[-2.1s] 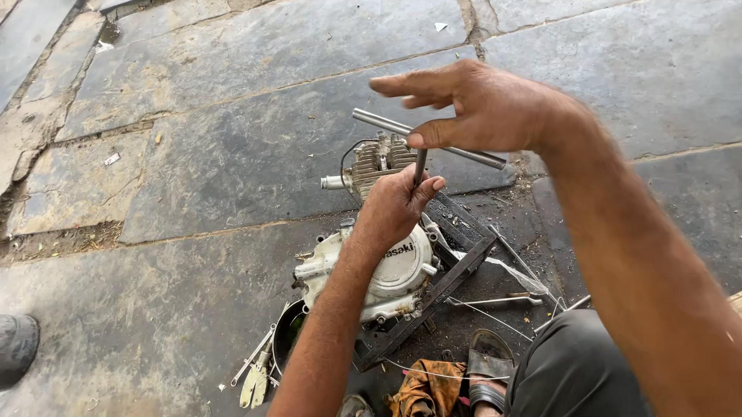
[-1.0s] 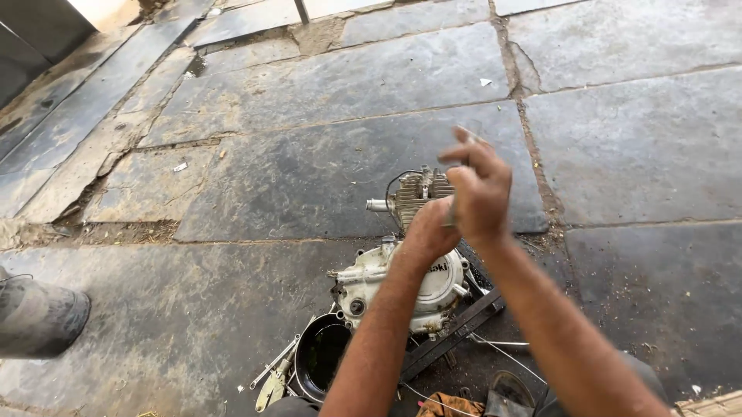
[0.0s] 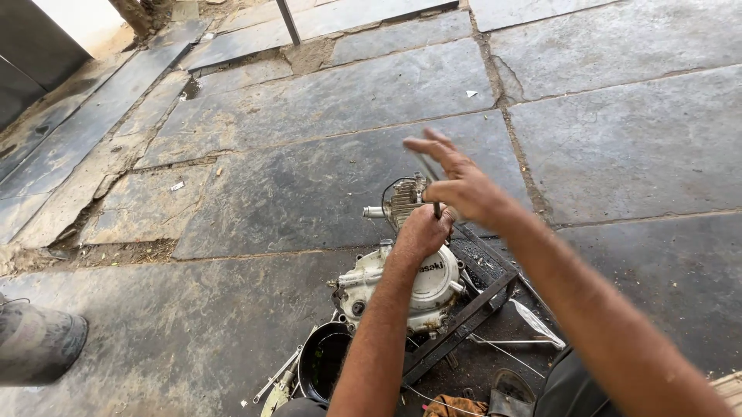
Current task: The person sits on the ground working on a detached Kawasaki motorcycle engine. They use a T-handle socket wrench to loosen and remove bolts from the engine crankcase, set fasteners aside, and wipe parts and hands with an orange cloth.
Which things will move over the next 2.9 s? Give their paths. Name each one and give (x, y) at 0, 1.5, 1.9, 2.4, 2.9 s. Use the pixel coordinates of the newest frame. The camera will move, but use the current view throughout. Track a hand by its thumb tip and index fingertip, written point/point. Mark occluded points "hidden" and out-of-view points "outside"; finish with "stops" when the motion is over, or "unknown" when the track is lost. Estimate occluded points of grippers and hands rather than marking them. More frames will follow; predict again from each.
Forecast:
steel T-handle socket wrench: (435, 185) (440, 194) (447, 191) (451, 188) (457, 167)
left hand: (453, 213)/(448, 224) (460, 215)/(453, 215) (444, 246)/(423, 249) (447, 246)/(426, 249) (447, 245)/(423, 228)
right hand: (421, 198)/(406, 147) (430, 194)/(412, 185) (436, 182)/(430, 173) (441, 171)/(440, 162) (448, 165)/(454, 142)

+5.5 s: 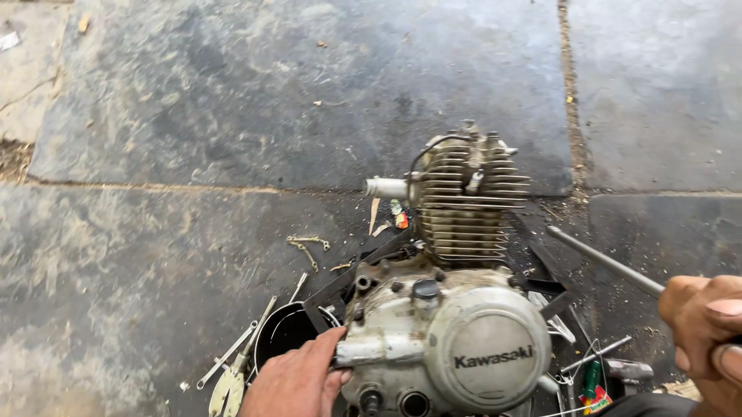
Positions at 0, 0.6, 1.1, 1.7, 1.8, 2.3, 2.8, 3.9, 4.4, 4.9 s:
steel T-handle socket wrench: (655, 287) outside outside outside outside outside outside outside outside outside
left hand: (344, 381)/(338, 326) (339, 379)/(335, 335) (363, 393)/(349, 348) (355, 398)/(338, 353) (350, 395)/(332, 352) (367, 392)/(337, 359) (365, 385)/(336, 353) (372, 387)/(342, 354) (373, 386)/(343, 355) (379, 384)/(350, 351)
right hand: (708, 352)/(710, 349) outside outside outside outside outside outside outside outside outside

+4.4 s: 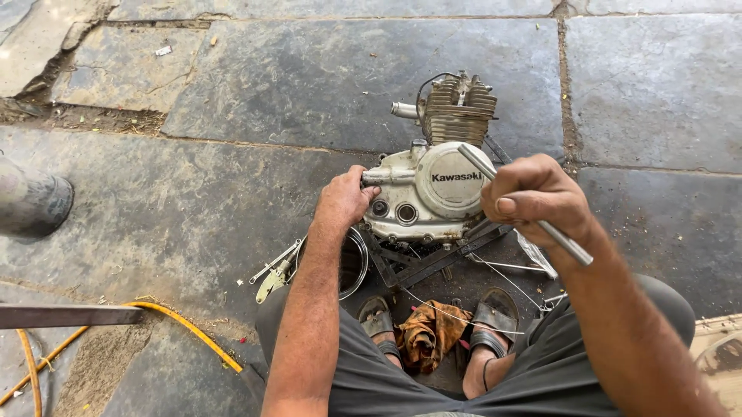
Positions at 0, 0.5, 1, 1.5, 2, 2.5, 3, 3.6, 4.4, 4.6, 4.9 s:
steel T-handle socket wrench: (519, 206) (520, 197) (546, 200) (487, 201) (472, 213) (476, 196) (459, 150) (451, 195) (491, 197) (494, 193) (500, 194)
left hand: (379, 189)/(363, 177) (382, 189)/(368, 177) (386, 188)/(370, 176) (387, 187)/(373, 173) (387, 185)/(371, 172) (420, 207)/(420, 175) (454, 218)/(446, 209) (450, 233)/(452, 222) (394, 200)/(385, 193) (365, 204)/(349, 198) (378, 226)/(368, 218)
right hand: (512, 209)/(518, 221) (513, 192)/(527, 206) (544, 213)/(569, 222) (470, 196)/(493, 206) (461, 215)/(485, 219) (462, 183)/(483, 194) (445, 142)/(461, 154) (429, 189)/(438, 206) (473, 168)/(488, 186) (484, 169)/(496, 192) (492, 175)/(497, 200)

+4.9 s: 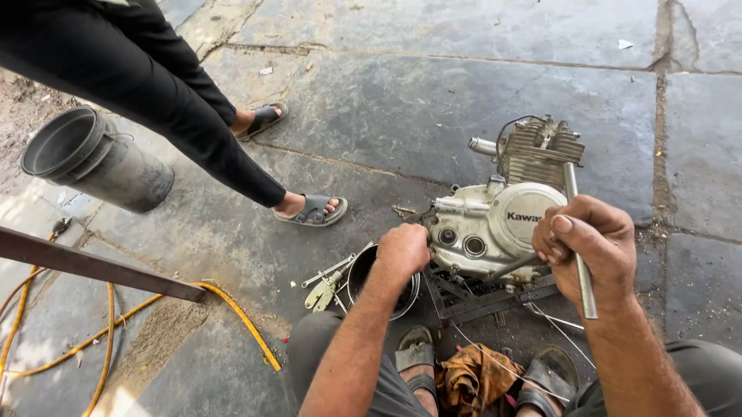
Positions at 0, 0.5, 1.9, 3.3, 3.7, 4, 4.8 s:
steel T-handle socket wrench: (570, 241) (567, 244) (556, 243) (458, 202) (458, 212) (438, 222) (423, 218)
left hand: (429, 253)/(420, 244) (422, 255)/(418, 248) (423, 251)/(420, 247) (428, 259)/(430, 251) (433, 253)/(431, 252) (433, 262)/(427, 261) (430, 258)/(423, 258)
right hand: (565, 222)/(566, 246) (559, 223)/(559, 242) (550, 226)/(551, 248) (460, 211)/(470, 217) (452, 201)/(462, 208) (405, 213)/(411, 223) (401, 200)/(405, 228)

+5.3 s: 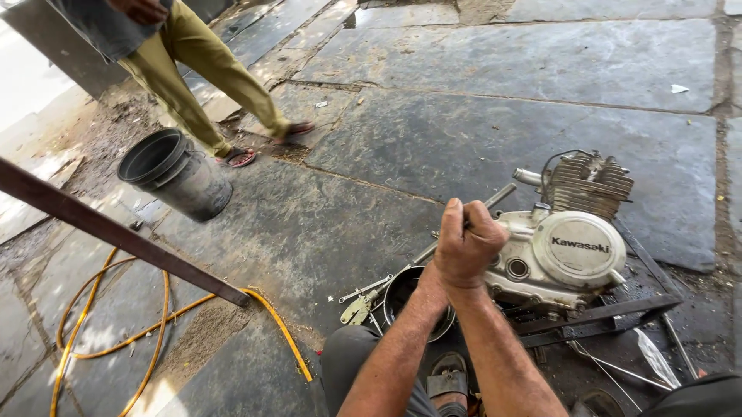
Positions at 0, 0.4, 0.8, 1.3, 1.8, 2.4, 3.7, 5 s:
steel T-handle socket wrench: (464, 227) (480, 198) (518, 145) (500, 125) (499, 157) (481, 165) (553, 135) (512, 162)
left hand: (478, 259)/(478, 248) (472, 251)/(469, 250) (463, 213)/(459, 204) (465, 216)/(471, 210) (481, 222)/(485, 216) (488, 213)/(485, 222) (489, 171)/(501, 194) (521, 201)/(512, 209)
right hand: (457, 201)/(454, 228) (459, 161)/(474, 188) (506, 99)/(525, 116) (488, 99)/(507, 118) (476, 126)/(496, 133) (472, 121)/(475, 145) (527, 83)/(544, 106) (490, 136)/(495, 134)

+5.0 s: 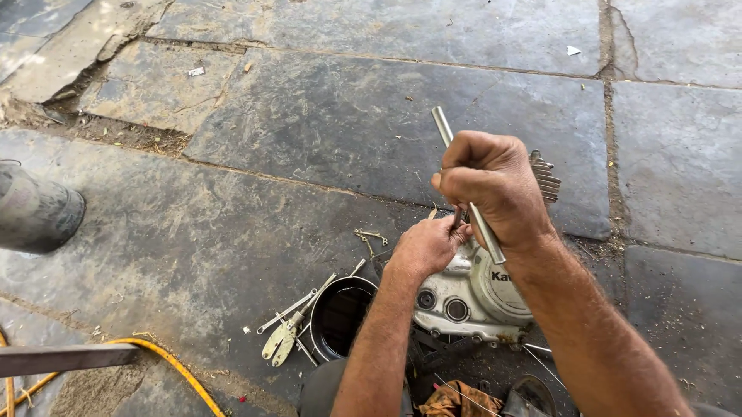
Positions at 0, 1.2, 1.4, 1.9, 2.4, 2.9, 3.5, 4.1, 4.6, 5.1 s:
steel T-handle socket wrench: (466, 195) (550, 150) (547, 153) (554, 161) (544, 156) (528, 174) (502, 179) (507, 178) (617, 162) (655, 214)
left hand: (474, 227)/(463, 228) (469, 250)/(457, 196) (471, 253)/(461, 198) (478, 256)/(471, 209) (482, 257)/(476, 220) (494, 251)/(481, 228) (489, 237)/(469, 242) (471, 237)/(470, 227) (566, 241)/(539, 244) (566, 253)/(539, 245)
right hand: (446, 184)/(453, 185) (555, 130)/(575, 142) (535, 142)/(560, 147) (553, 147)/(574, 155) (538, 143)/(542, 150) (530, 139)/(520, 166) (480, 211)/(491, 172) (504, 224)/(527, 170) (610, 170)/(650, 146) (707, 210)/(713, 203)

